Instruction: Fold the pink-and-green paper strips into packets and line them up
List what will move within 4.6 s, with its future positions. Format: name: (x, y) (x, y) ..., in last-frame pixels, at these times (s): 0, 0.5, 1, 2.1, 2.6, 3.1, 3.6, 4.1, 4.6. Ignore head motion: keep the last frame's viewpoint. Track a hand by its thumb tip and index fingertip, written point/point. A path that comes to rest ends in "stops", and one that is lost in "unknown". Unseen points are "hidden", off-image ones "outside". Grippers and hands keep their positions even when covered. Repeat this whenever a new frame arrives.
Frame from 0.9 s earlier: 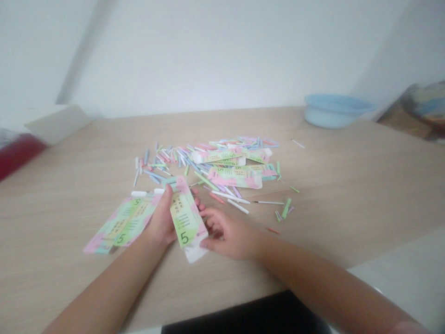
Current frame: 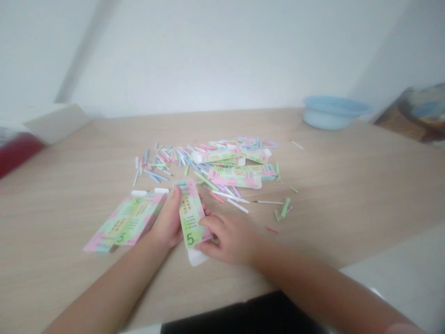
pink-and-green paper packet: (192, 220) (185, 210) (185, 208) (192, 211) (190, 213) (179, 203) (133, 194) (110, 197) (93, 191)
left hand: (176, 186)/(201, 198) (166, 184)/(191, 191) (165, 184)/(189, 189) (180, 187)/(201, 194) (179, 189)/(200, 198) (186, 193)/(185, 189) (148, 196)/(126, 189) (128, 193)/(108, 193) (106, 191)/(84, 194)
right hand: (196, 250)/(201, 226) (207, 240)/(199, 236) (209, 230)/(196, 226) (197, 238)/(195, 228) (203, 236)/(191, 227) (205, 234)/(196, 215) (211, 230)/(203, 209) stops

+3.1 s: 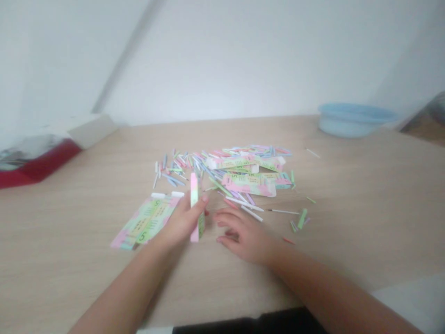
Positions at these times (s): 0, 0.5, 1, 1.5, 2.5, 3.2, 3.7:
pink-and-green paper packet: (197, 208) (154, 197) (133, 199) (119, 192) (136, 204) (118, 211) (118, 211)
pink-and-green paper packet: (136, 223) (136, 223) (136, 223) (136, 223) (147, 213) (134, 211) (134, 211)
left hand: (203, 198)/(202, 195) (167, 199)/(148, 192) (149, 196)/(132, 195) (131, 193)/(113, 195) (157, 210)/(142, 201) (169, 214)/(165, 197) (202, 218)/(197, 193)
right hand: (221, 240)/(212, 220) (226, 237)/(219, 215) (227, 236)/(220, 215) (227, 235)/(220, 215) (227, 235)/(220, 214) (246, 202)/(240, 186) (257, 192)/(254, 176)

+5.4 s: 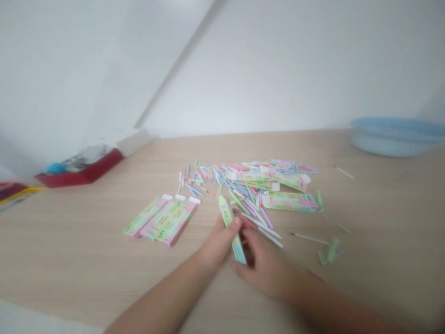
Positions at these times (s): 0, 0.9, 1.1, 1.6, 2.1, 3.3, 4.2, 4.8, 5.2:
left hand: (237, 217)/(242, 216) (222, 208)/(243, 214) (225, 209)/(244, 215) (226, 211)/(248, 217) (225, 208)/(248, 217) (212, 202)/(234, 212) stops

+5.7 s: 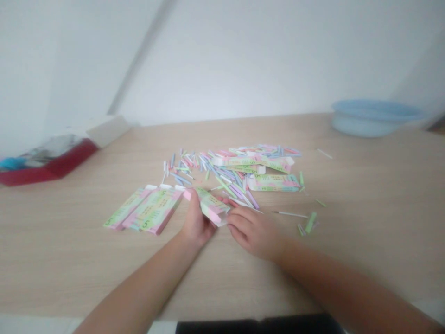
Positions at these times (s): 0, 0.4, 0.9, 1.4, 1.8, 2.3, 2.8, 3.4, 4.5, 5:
left hand: (194, 189)/(216, 193) (195, 191)/(216, 194) (198, 191)/(218, 194) (198, 191)/(218, 194) (198, 190)/(219, 194) (198, 191)/(220, 194) (198, 192)/(219, 195) (200, 192)/(219, 195) (201, 192)/(221, 195) (210, 195)/(231, 197)
right hand: (232, 228)/(224, 224) (231, 230)/(217, 220) (230, 228)/(220, 219) (230, 229)/(220, 221) (230, 224)/(226, 219) (228, 224)/(222, 218) (232, 225)/(221, 218) (231, 223)/(222, 224) (225, 227)/(220, 227) (220, 232)/(221, 226)

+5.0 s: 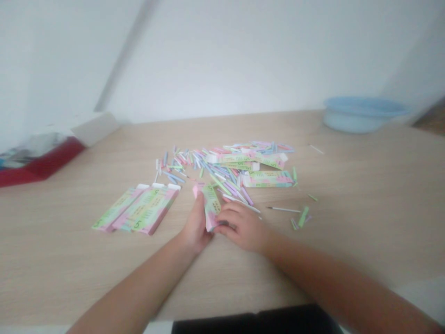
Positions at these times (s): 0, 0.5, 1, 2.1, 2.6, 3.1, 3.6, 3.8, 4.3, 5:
pink-and-green paper packet: (120, 208) (120, 208) (120, 208) (134, 195) (111, 216) stops
pink-and-green paper packet: (210, 205) (194, 181) hidden (88, 216) (92, 213) stops
pink-and-green paper packet: (137, 207) (137, 207) (137, 207) (137, 207) (137, 207) (141, 200) (136, 194) (138, 194) (198, 217) (206, 214)
left hand: (204, 193)/(225, 194) (203, 193)/(203, 187) unknown
right hand: (214, 230)/(215, 224) (232, 207)/(227, 200) (234, 209)/(230, 198) (233, 207)/(229, 200) (233, 207)/(228, 202) (233, 208)/(228, 203) (234, 208)/(228, 200) (232, 208)/(229, 199) (217, 249)/(208, 217) (217, 241)/(211, 221)

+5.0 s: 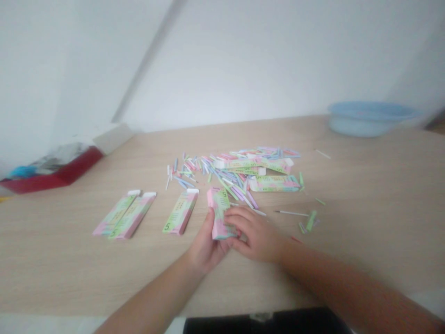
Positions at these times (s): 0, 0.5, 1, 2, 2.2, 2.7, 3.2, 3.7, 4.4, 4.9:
pink-and-green paper packet: (221, 213) (227, 217) (188, 191) (172, 204) (171, 204) (160, 205) (156, 215) stops
pink-and-green paper packet: (274, 184) (274, 184) (274, 184) (274, 184) (274, 184) (274, 184) (270, 183) (262, 194) (231, 217) (227, 210)
left hand: (214, 207)/(234, 212) (214, 207)/(238, 215) (191, 207)/(181, 188) (187, 215)/(177, 203) (196, 220)/(187, 203) (182, 215)/(177, 202) (220, 223)/(234, 208) (241, 205)/(235, 184) (230, 198)/(246, 211) (217, 190)/(239, 195)
right hand: (228, 242)/(222, 223) (228, 248)/(223, 225) (237, 230)/(230, 207) (238, 223)/(230, 215) (238, 223)/(231, 215) (239, 221)/(233, 211) (272, 189)/(276, 176) (280, 190)/(266, 179) (252, 205)/(240, 191) (241, 230)/(239, 223)

